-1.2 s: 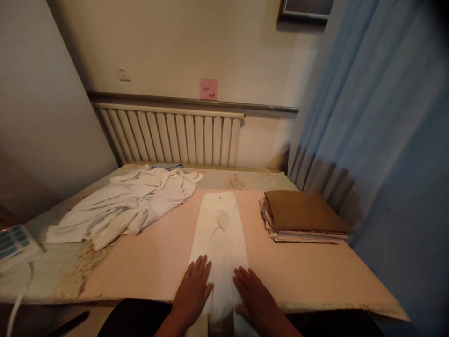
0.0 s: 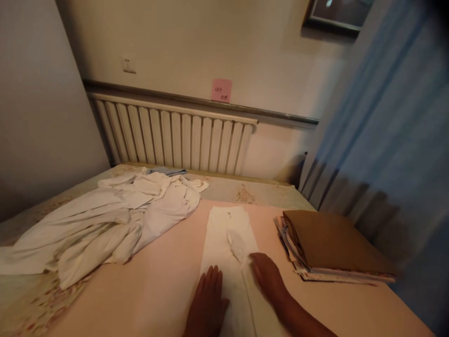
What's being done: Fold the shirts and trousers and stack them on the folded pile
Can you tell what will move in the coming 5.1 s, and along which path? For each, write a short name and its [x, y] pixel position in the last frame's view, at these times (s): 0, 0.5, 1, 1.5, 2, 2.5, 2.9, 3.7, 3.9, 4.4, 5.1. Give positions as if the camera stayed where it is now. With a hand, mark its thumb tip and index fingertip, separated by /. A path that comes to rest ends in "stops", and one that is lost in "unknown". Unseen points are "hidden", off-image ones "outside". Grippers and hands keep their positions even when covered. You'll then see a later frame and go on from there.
white shirt folded lengthwise: [234, 279] [233, 267] [231, 266] [231, 266] [231, 266] [231, 265] [235, 264] [236, 264] [236, 264] [234, 286] [234, 286]
left hand: [220, 297]/[222, 273] [228, 292]/[224, 276] [224, 290]/[225, 276] [226, 293]/[226, 276] [229, 298]/[226, 274] [224, 299]/[225, 274] [226, 301]/[227, 275] [220, 300]/[226, 274] [222, 300]/[226, 274] [223, 296]/[224, 272] [227, 320]/[227, 291]
right hand: [255, 263]/[249, 255] [216, 208]/[216, 210] [208, 208]/[209, 204] [209, 211]/[209, 211] [200, 227]/[204, 219] [210, 219]/[209, 214] [248, 211]/[244, 212] [249, 209]/[247, 206] [240, 223]/[242, 216] [242, 247]/[242, 235] outside

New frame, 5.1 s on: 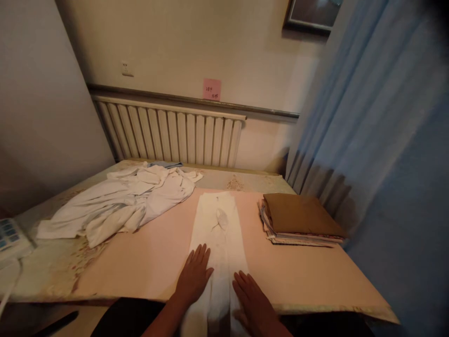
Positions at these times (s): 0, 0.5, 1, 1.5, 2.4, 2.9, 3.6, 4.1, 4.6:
white shirt folded lengthwise: [220, 251] [220, 251] [220, 251] [220, 251] [218, 257] [219, 262] [218, 247] stops
left hand: [209, 267]/[210, 249] [190, 322]/[200, 284] [175, 295]/[200, 280] [179, 300]/[197, 281] [189, 304]/[203, 284] [191, 317]/[203, 299] [199, 260]/[203, 259] [203, 253]/[212, 252] [201, 251]/[210, 254]
right hand: [240, 313]/[232, 283] [269, 318]/[254, 300] [260, 304]/[244, 291] [254, 315]/[246, 290] [244, 301]/[232, 285] [250, 312]/[238, 297] [243, 260]/[239, 259] stops

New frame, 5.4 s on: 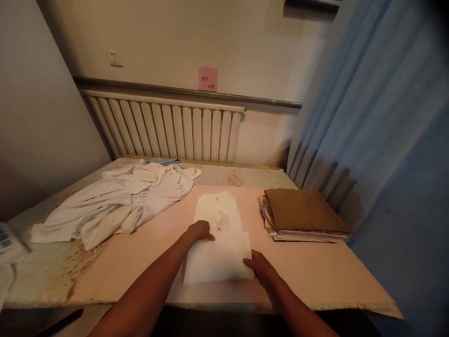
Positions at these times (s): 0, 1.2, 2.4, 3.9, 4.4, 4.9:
white shirt folded lengthwise: [220, 243] [221, 242] [220, 264] stops
left hand: [213, 240]/[210, 232] [216, 264]/[216, 270] outside outside outside outside
right hand: [243, 262]/[240, 258] [246, 267]/[243, 273] [258, 321]/[246, 317] [221, 286]/[214, 285] [227, 279]/[217, 275] [231, 273]/[223, 269]

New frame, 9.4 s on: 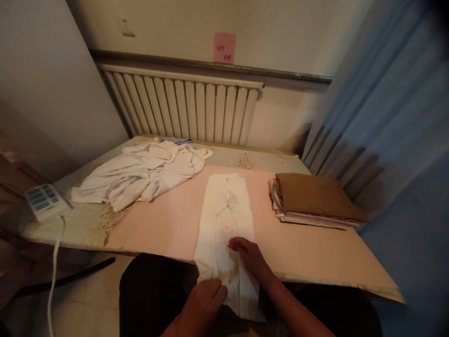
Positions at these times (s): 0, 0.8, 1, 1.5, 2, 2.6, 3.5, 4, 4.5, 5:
left hand: [222, 290]/[221, 301] [224, 291]/[221, 301] [221, 289]/[221, 299] [220, 290]/[221, 300] [219, 290]/[221, 300] [219, 290]/[221, 299] [221, 289]/[222, 299] [220, 288]/[221, 298] [222, 287]/[223, 298] [221, 275]/[223, 284]
right hand: [235, 244]/[230, 242] [229, 242]/[223, 242] [231, 241]/[227, 241] [236, 244]/[232, 243] [236, 245]/[231, 242] [228, 243]/[223, 241] [225, 249]/[221, 249] [236, 239]/[232, 240] [231, 246]/[226, 247] [228, 249]/[225, 252]

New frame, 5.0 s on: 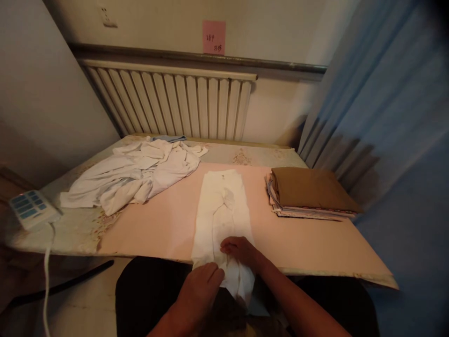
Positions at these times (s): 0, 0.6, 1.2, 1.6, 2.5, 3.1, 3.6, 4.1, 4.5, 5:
white shirt folded lengthwise: [222, 230] [224, 229] [223, 229] [223, 230] [225, 212] [223, 214] [223, 224] [223, 221] stops
left hand: [217, 275]/[220, 284] [213, 271]/[220, 276] [206, 276]/[218, 276] [209, 274]/[218, 276] [217, 198]/[219, 194] [203, 225]/[199, 228] [204, 239]/[207, 237] [202, 222]/[207, 215] [207, 210]/[206, 210] [196, 229]/[194, 224]
right hand: [224, 249]/[221, 251] [255, 244]/[245, 237] [256, 261]/[246, 243] [252, 262]/[243, 250] [244, 222]/[242, 228] unknown

